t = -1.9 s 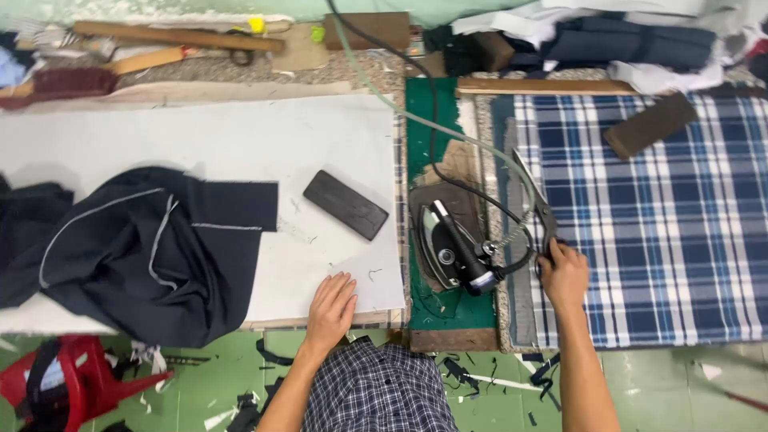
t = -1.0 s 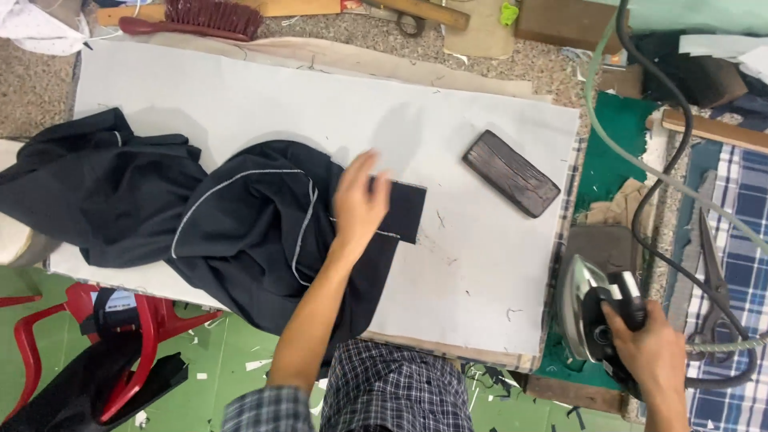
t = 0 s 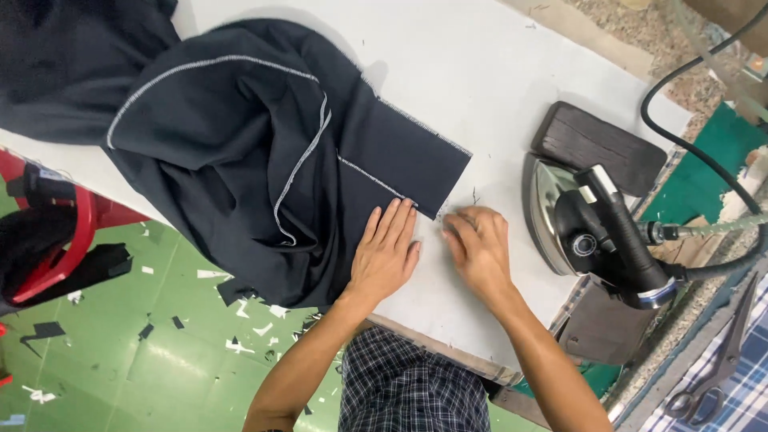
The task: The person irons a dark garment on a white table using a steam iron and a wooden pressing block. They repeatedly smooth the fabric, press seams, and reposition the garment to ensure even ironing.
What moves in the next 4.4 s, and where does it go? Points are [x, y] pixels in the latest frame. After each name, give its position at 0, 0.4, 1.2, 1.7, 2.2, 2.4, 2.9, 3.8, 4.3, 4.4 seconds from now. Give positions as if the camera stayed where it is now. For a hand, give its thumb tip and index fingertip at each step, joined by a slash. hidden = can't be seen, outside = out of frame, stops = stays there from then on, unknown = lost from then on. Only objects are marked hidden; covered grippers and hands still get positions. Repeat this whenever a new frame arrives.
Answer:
black and silver steam iron: [590, 230] [590, 230] [590, 230] [590, 230] [590, 230] [590, 230] [590, 230] [580, 228] [532, 253] [512, 264]
right hand: [442, 230]/[447, 218] [432, 219]/[438, 218] [436, 214]/[439, 219] [436, 215]/[440, 220] [443, 239]/[437, 219] [434, 241]/[427, 218] [435, 240]/[429, 214] [621, 277]/[637, 224] [531, 259]/[554, 224] [503, 280]/[528, 245]

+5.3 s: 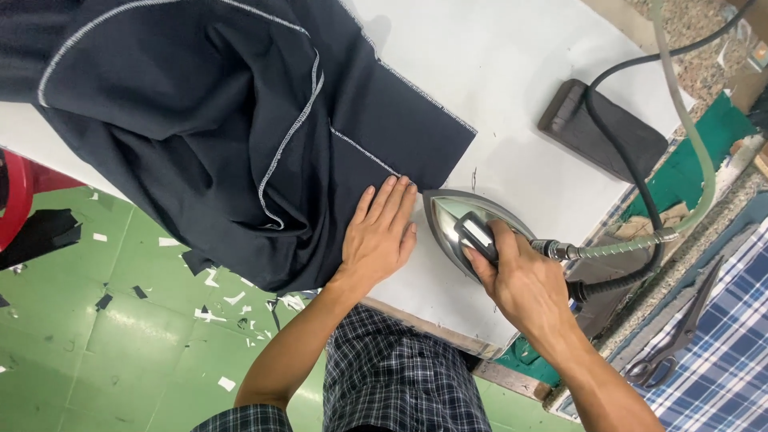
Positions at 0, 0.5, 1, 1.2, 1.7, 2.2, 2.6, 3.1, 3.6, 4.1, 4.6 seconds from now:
black and silver steam iron: [478, 238] [488, 234] [508, 248] [501, 249] [506, 257] [503, 257] [503, 267] [498, 272] [496, 279] [495, 276] [583, 344]
dark wooden pressing block: [602, 131] [602, 131] [605, 136] [591, 134] outside [370, 49] [291, 323] [305, 318] [312, 275] [400, 201] [412, 197]
left hand: [413, 222]/[417, 187] [433, 197]/[429, 160] [543, 135]/[589, 83] [532, 131]/[579, 83] [422, 15]/outside [341, 102]/[347, 32] [277, 354]/[327, 294] [281, 335]/[342, 301] [299, 285]/[332, 257] [407, 241]/[398, 196] [419, 239]/[415, 196]
right hand: [469, 254]/[492, 226] [465, 252]/[487, 224] [466, 252]/[484, 229] [463, 253]/[479, 224] [466, 251]/[484, 231] [468, 258]/[484, 235] [469, 252]/[491, 238] [468, 264]/[492, 231] [474, 273]/[489, 237] [478, 267]/[493, 245] [585, 335]/[600, 318]

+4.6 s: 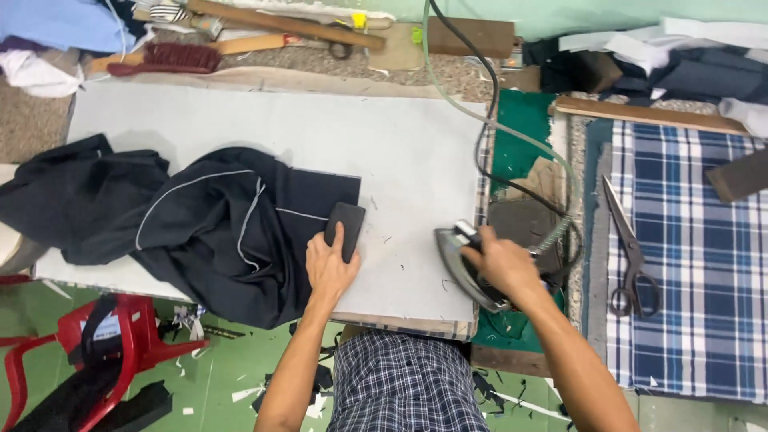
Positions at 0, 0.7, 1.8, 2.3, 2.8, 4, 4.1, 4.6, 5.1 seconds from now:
black and silver steam iron: [478, 264] [528, 250] stops
dark wooden pressing block: [344, 230] [428, 159] stops
dark garment with white stitching: [210, 228] [210, 228] [210, 228] [227, 231] stops
left hand: [356, 252]/[339, 225] [418, 226]/[408, 197] [316, 205]/[325, 191] [348, 237]/[369, 211] [350, 232]/[376, 208] [342, 202]/[354, 208] [337, 218]/[358, 214] [345, 215]/[342, 212] [334, 224]/[346, 215]
right hand: [465, 253]/[482, 242] [530, 283]/[556, 254] [388, 245]/[401, 230] [373, 270]/[385, 264] [349, 265]/[362, 259] [341, 226]/[346, 229] [341, 225]/[345, 229] stops

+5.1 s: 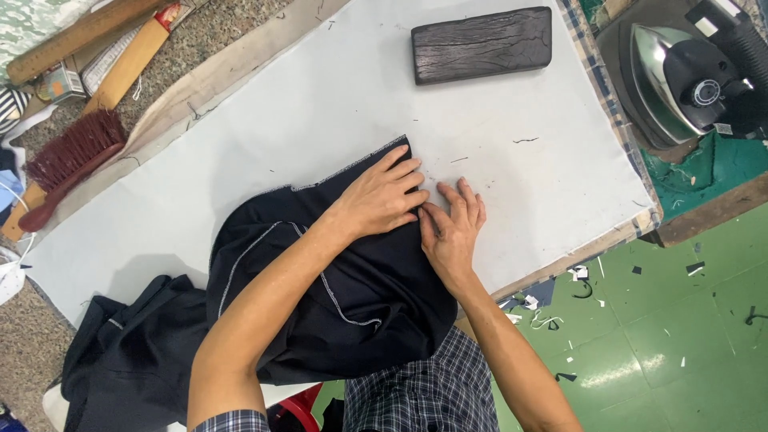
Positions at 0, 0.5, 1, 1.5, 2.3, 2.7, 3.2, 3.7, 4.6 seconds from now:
dark garment with white stitching: [302, 290] [303, 291] [302, 290] [292, 291] [295, 300] [292, 297] [287, 290] stops
left hand: [415, 214]/[424, 195] [420, 208]/[416, 201] [413, 211]/[409, 203] [403, 210]/[406, 195] [421, 202]/[403, 163] stops
right hand: [420, 209]/[423, 207] [428, 217]/[427, 208] [420, 225]/[417, 205] [415, 233]/[418, 205] [424, 235]/[420, 205] [426, 232]/[417, 203] [428, 246]/[423, 218] [427, 245]/[420, 219] [432, 238]/[419, 206]

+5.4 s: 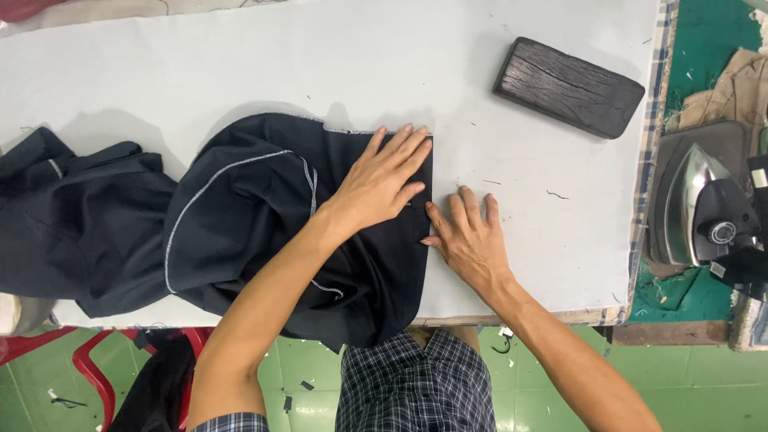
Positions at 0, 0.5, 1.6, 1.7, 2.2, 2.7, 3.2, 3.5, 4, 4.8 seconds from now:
left hand: [424, 186]/[434, 145] [425, 198]/[430, 163] [425, 205]/[435, 159] [425, 205]/[435, 159] [426, 205]/[435, 159] [427, 204]/[434, 159] [425, 203]/[434, 158] [424, 204]/[433, 158] [429, 210]/[427, 153] [424, 234]/[430, 205]
right hand: [422, 238]/[427, 202] [421, 238]/[428, 202] [423, 248]/[434, 209] [422, 255]/[431, 217] [424, 249]/[429, 219] [420, 242]/[428, 212] [413, 245]/[433, 212] [423, 244]/[440, 214] [441, 220]/[442, 198] [451, 224]/[442, 207]

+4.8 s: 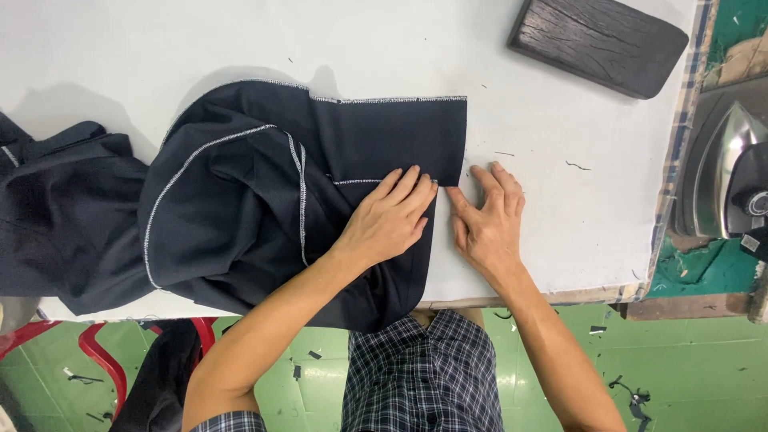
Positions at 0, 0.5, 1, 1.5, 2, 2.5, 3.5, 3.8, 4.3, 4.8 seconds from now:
left hand: [428, 216]/[433, 185] [419, 214]/[429, 185] [415, 216]/[433, 184] [415, 215]/[431, 184] [414, 200]/[417, 186] [439, 175]/[438, 130] [428, 168]/[444, 124] [425, 196]/[435, 174] [428, 186]/[422, 184] [414, 189]/[419, 176]

